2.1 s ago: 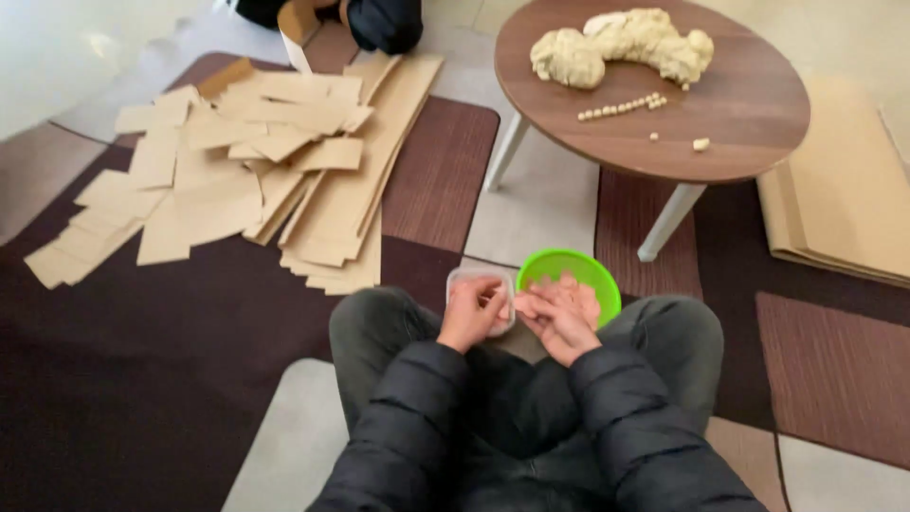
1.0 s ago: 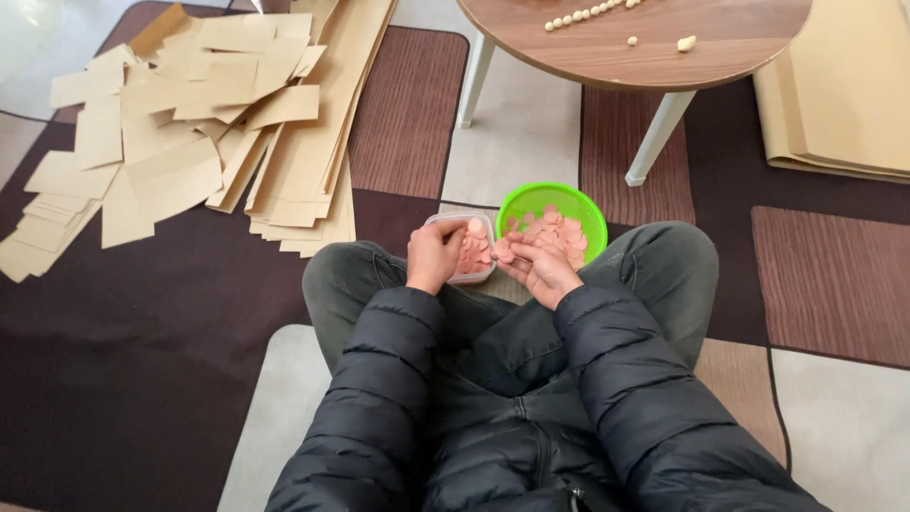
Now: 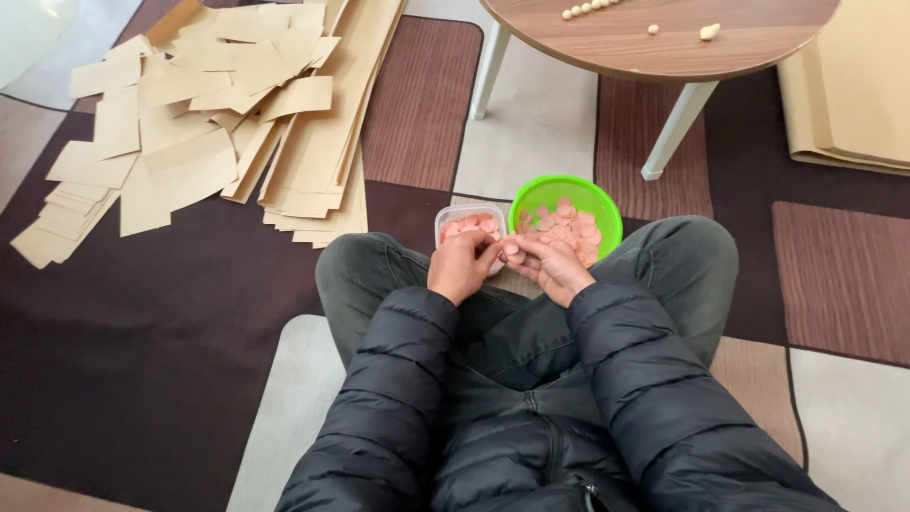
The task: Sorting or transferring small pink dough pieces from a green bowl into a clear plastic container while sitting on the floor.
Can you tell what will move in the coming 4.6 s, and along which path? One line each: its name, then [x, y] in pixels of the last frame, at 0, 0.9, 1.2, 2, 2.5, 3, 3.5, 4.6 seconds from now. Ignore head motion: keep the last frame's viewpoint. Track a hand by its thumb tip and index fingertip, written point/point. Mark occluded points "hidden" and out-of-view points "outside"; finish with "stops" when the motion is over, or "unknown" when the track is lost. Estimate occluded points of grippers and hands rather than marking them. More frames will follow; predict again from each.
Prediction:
left hand: [499, 251]/[495, 249] [503, 245]/[499, 240] [478, 226]/[479, 221] [489, 229]/[487, 221] [488, 248]/[492, 233] [498, 247]/[495, 239] stops
right hand: [514, 235]/[512, 238] [513, 238]/[512, 243] [521, 229]/[519, 233] [516, 243]/[512, 234] [521, 256]/[512, 232] [509, 244]/[503, 243] [521, 231]/[515, 237] [511, 240]/[508, 242]

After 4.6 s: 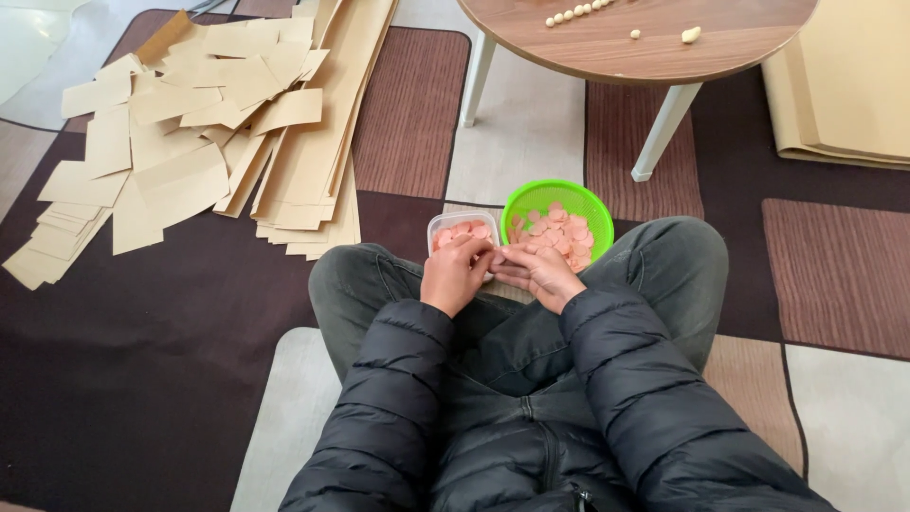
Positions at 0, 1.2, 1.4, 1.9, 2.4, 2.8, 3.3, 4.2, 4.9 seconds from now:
handful of pink dough discs: hidden hidden hidden hidden hidden [555, 240] [550, 213] [483, 231] [482, 244]
left hand: [492, 256]/[492, 251] [487, 259]/[486, 254] [483, 243]/[483, 240] [435, 211]/[438, 207] [454, 227]/[457, 220] [457, 237]/[460, 226] [458, 241]/[460, 231] [470, 231]/[469, 222] [464, 225]/[462, 224]
right hand: [503, 249]/[500, 251] [499, 253]/[494, 250] [504, 247]/[495, 248] [530, 210]/[526, 211] [557, 245]/[571, 233] [557, 254]/[561, 245] [546, 197]/[553, 206] [488, 216]/[471, 211] [482, 218]/[479, 224]

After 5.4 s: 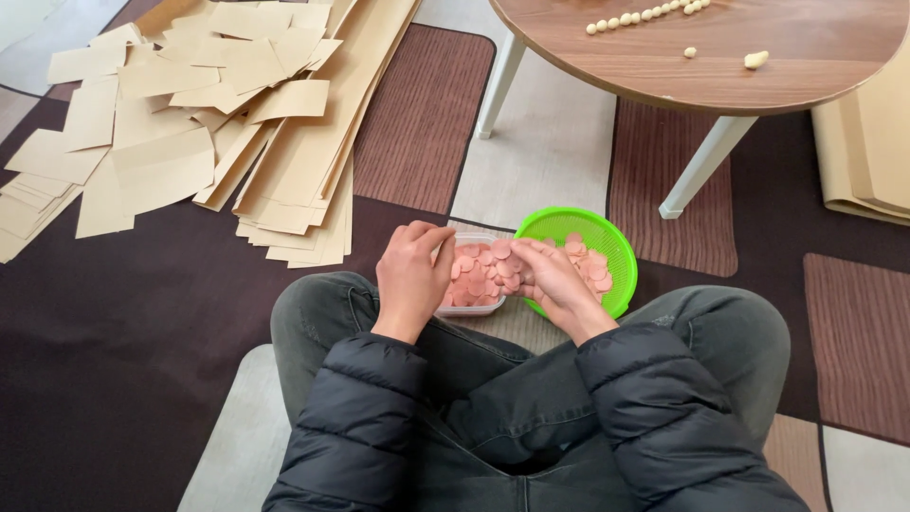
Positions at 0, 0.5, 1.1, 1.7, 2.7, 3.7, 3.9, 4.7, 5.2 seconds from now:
left hand: [450, 241]/[452, 236] [482, 266]/[483, 257] [474, 261]/[478, 250] [500, 273]/[502, 268] [481, 272]/[477, 266] [483, 262]/[484, 257] [476, 259]/[478, 245] [475, 260]/[474, 259] [485, 262]/[488, 254]
right hand: [512, 242]/[506, 247] [501, 256]/[492, 259] [530, 227]/[490, 238] [511, 251]/[493, 247] [491, 265]/[487, 241] [500, 250]/[491, 249] [490, 261]/[483, 256] [509, 248]/[502, 246] [493, 258]/[489, 257]

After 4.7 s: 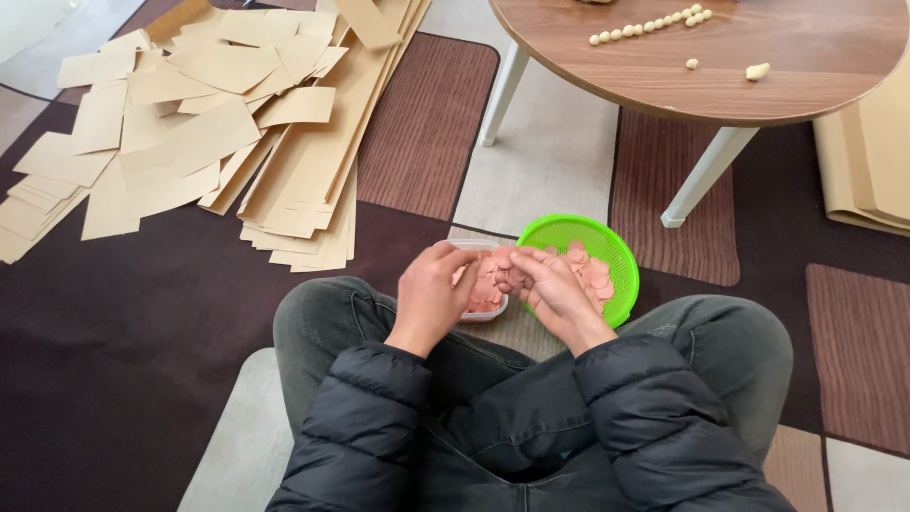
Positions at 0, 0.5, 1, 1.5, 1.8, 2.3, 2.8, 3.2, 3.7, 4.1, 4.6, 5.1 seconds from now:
left hand: [478, 264]/[478, 263] [489, 267]/[491, 259] [463, 243]/[465, 238] [482, 264]/[483, 249] [485, 269]/[491, 260] [491, 270]/[485, 265] [490, 270]/[489, 266] [496, 272]/[492, 272] [472, 267]/[477, 264] [489, 271]/[490, 260] [450, 260]/[460, 237] [492, 280]/[499, 261]
right hand: [512, 252]/[505, 251] [497, 262]/[493, 261] [518, 252]/[506, 254] [499, 263]/[497, 259] [498, 260]/[492, 267] [498, 265]/[494, 262] [497, 262]/[496, 269] [499, 259]/[497, 265] [523, 243]/[521, 250] [495, 262]/[493, 266] [526, 260]/[518, 245] [503, 275]/[492, 256]

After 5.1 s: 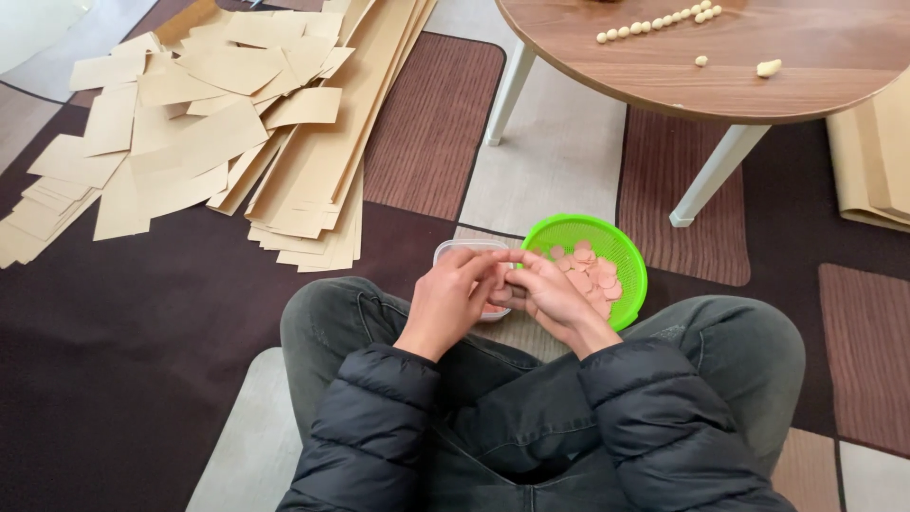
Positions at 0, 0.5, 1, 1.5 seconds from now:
left hand: [498, 280]/[504, 261] [490, 276]/[494, 264] [459, 250]/[460, 246] [506, 286]/[497, 278]

